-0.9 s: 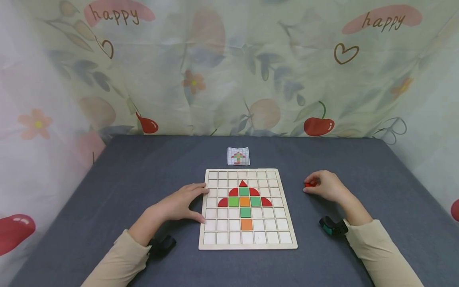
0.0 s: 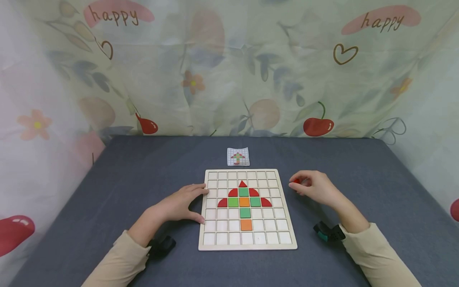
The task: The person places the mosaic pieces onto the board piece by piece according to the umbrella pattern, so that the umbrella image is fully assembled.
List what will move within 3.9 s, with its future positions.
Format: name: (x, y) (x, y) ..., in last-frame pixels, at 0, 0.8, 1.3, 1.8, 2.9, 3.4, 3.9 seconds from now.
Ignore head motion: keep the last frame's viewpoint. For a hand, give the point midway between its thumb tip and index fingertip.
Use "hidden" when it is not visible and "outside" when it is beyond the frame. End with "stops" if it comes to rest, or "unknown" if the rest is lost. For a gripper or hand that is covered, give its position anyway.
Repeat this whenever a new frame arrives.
red quarter-circle mosaic piece: (296, 181) (277, 191) (266, 202) (261, 217) (247, 236) stops
right hand: (288, 184) (277, 189) (268, 199) (262, 213) (249, 231) stops

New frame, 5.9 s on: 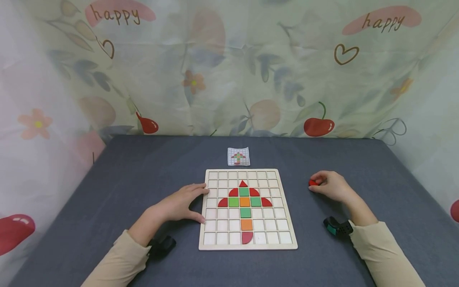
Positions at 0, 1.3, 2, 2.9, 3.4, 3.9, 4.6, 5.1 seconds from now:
red quarter-circle mosaic piece: (313, 183) (290, 185) (279, 193) (260, 206) (251, 217) (245, 224) (236, 234) (235, 235)
right hand: (306, 183) (285, 185) (276, 193) (258, 208) (249, 218) (243, 224) (235, 234) (234, 236)

